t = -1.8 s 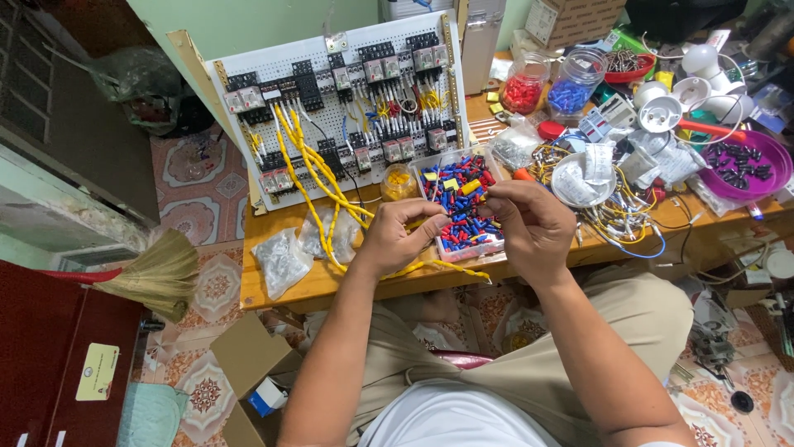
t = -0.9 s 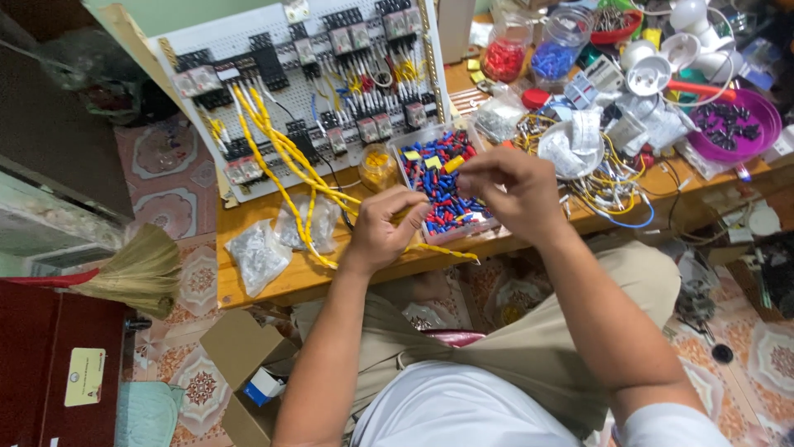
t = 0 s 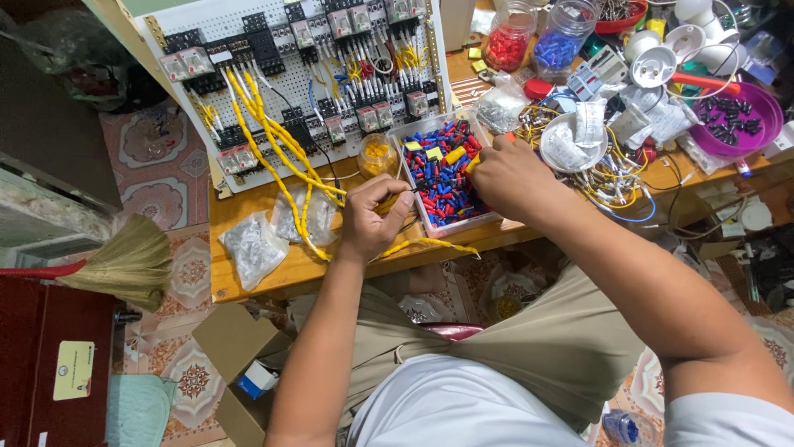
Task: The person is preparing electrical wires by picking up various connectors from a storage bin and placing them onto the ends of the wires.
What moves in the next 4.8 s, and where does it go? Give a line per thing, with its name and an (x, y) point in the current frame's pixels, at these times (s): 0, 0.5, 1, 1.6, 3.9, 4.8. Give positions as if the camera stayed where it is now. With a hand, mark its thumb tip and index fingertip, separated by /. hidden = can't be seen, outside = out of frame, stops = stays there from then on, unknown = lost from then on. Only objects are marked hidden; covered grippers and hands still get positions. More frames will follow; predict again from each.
small yellow connector sleeve: hidden (469, 170) (456, 172) (454, 172) (416, 184) (408, 182)
right hand: (479, 189)/(488, 183) (476, 172)/(462, 163) (469, 172)/(461, 161) (458, 170)/(453, 163) unknown

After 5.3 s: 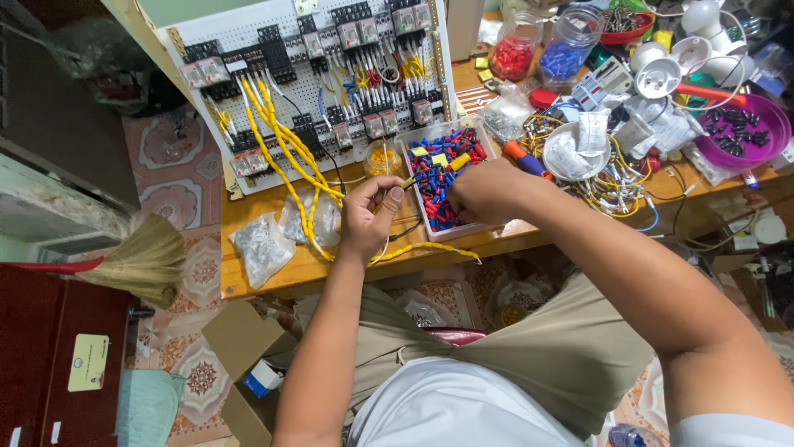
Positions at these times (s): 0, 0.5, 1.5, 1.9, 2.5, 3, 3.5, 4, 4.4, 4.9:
yellow spiral-wrapped cable with black and white wire ends: (380, 202) (381, 201) (390, 215) (390, 216) (390, 219) (387, 215) (384, 210) (379, 198) (370, 204) (378, 212)
small yellow connector sleeve: (408, 183) (409, 187) (424, 210) (425, 212) (428, 217) (424, 207) (420, 196) (415, 186) (412, 194) (409, 203)
small yellow connector sleeve: hidden (473, 193) (426, 152) (421, 152) (414, 196) (409, 189) hidden hidden hidden hidden
left hand: (398, 189)/(405, 187) (400, 190)/(407, 188) (418, 207)/(424, 211) (419, 211)/(423, 214) (423, 214)/(426, 215) (420, 209)/(423, 209) (415, 200)/(418, 206) (410, 190)/(409, 191) (388, 188)/(395, 192) (403, 201)/(408, 207)
right hand: (464, 217)/(465, 214) (478, 197)/(470, 179) (436, 154)/(427, 142) (429, 154)/(420, 146) (420, 193)/(415, 188) (417, 189)/(407, 178) (433, 157)/(426, 146) (487, 93)/(486, 88) (485, 174)/(485, 174) (475, 173)/(478, 168)

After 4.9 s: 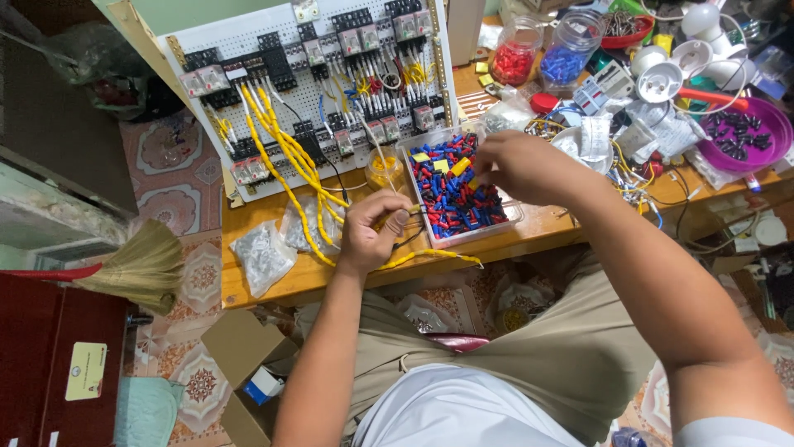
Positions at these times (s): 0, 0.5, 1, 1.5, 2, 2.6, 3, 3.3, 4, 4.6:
small yellow connector sleeve: (414, 210) hidden hidden hidden hidden (424, 224) (423, 225) (421, 222) (422, 224) (427, 231)
small yellow connector sleeve: hidden (473, 128) (419, 118) (418, 112) (450, 128) (467, 168) hidden hidden hidden hidden
left hand: (408, 208)/(413, 214) (421, 222)/(425, 228) (423, 225)/(428, 229) (423, 226)/(430, 230) (422, 224)/(426, 229) (420, 218)/(421, 228) (420, 225)/(422, 227) (418, 218)/(423, 225) (418, 220)/(423, 227) (421, 225)/(425, 231)
right hand: (480, 179)/(483, 174) (483, 125)/(471, 117) (434, 113)/(421, 106) (435, 111)/(418, 106) (452, 125)/(452, 125) (471, 162)/(475, 155) (447, 154)/(437, 118) (487, 182)/(488, 184) (481, 191)/(484, 186) (483, 150)/(475, 147)

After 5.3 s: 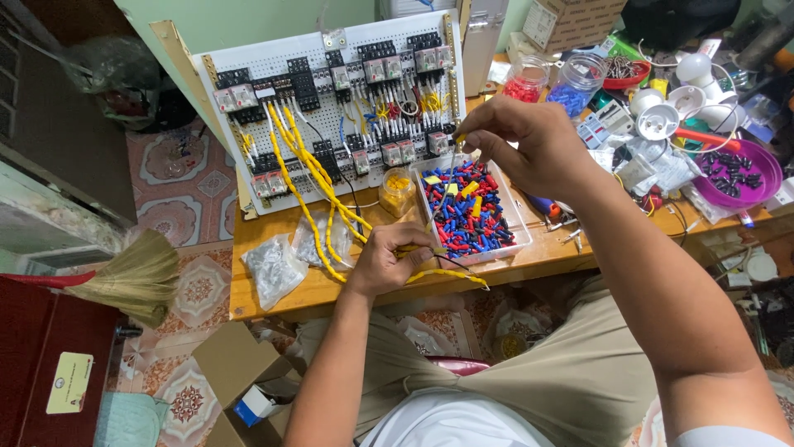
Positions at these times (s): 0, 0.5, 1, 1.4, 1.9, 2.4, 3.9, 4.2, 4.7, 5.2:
yellow spiral-wrapped cable with black and white wire ends: (404, 251) (405, 248) (403, 248) (393, 243) (397, 236) (405, 223) (400, 227) (397, 232) (394, 236) (395, 241)
small yellow connector sleeve: (439, 248) (439, 248) (439, 249) (428, 240) (428, 231) (429, 223) (429, 222) (428, 224) (427, 226) (429, 235)
small yellow connector sleeve: (460, 139) (477, 166) (469, 192) (428, 202) hidden hidden hidden hidden hidden hidden
left hand: (437, 245)/(439, 251) (436, 243)/(439, 247) (437, 246)/(439, 250) (427, 237)/(427, 242) (423, 233)/(423, 235) (423, 220)/(423, 226) (422, 216)/(427, 224) (422, 221)/(426, 228) (421, 224)/(424, 232) (425, 230)/(427, 237)
right hand: (476, 138)/(467, 131) (485, 164)/(480, 159) (465, 181)/(462, 177) (428, 193)/(429, 194) (463, 159)/(459, 156) (517, 195)/(472, 183) (496, 200)/(496, 206) (491, 205)/(493, 208) (492, 202)/(495, 204) (505, 177)/(499, 167)

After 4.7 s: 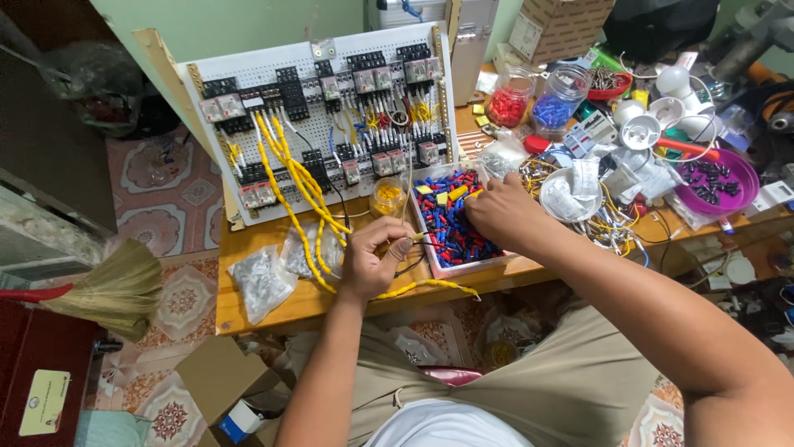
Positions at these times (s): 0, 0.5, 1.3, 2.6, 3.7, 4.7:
small yellow connector sleeve: (418, 237) (420, 245) (429, 259) (426, 254) (422, 251) (421, 244)
small yellow connector sleeve: hidden (498, 178) (474, 162) hidden hidden hidden
left hand: (412, 235)/(415, 243) (415, 241)/(418, 248) (427, 254)/(427, 260) (425, 252)/(424, 259) (418, 246)/(419, 254) (415, 242)/(421, 248)
right hand: (481, 212)/(483, 213) (494, 188)/(488, 178) (475, 162)/(468, 153) (484, 219)/(479, 228) (480, 229)/(481, 216) (461, 237)/(457, 226)

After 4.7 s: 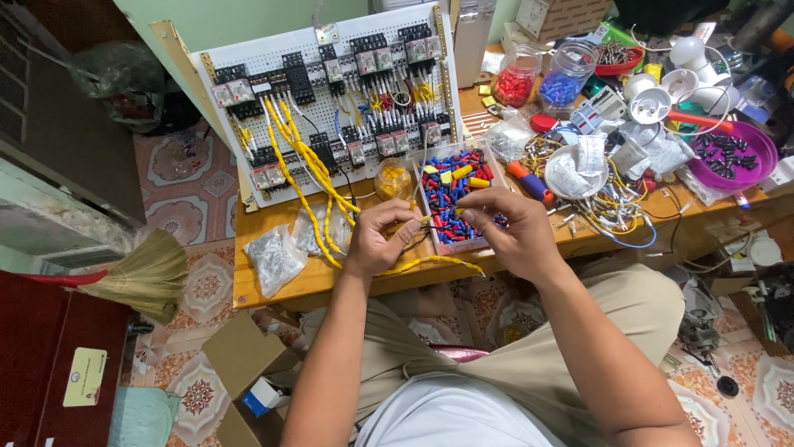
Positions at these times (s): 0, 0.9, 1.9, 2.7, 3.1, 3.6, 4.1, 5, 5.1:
small yellow connector sleeve: hidden hidden (407, 202) (423, 201) (426, 204) (410, 197) stops
small yellow connector sleeve: (460, 212) (464, 228) (427, 226) hidden hidden hidden hidden hidden hidden
left hand: (419, 218)/(425, 224) (417, 214)/(422, 222) (415, 215)/(419, 224) (429, 215)/(438, 221) (434, 224)/(441, 230) (420, 211)/(427, 219) stops
right hand: (463, 211)/(459, 201) (472, 227)/(464, 220) (443, 223)/(436, 218) (438, 221)/(432, 213) (453, 217)/(444, 215) (499, 170)/(496, 156) (499, 198)/(491, 195) (493, 190)/(493, 191) (489, 191)/(490, 192)

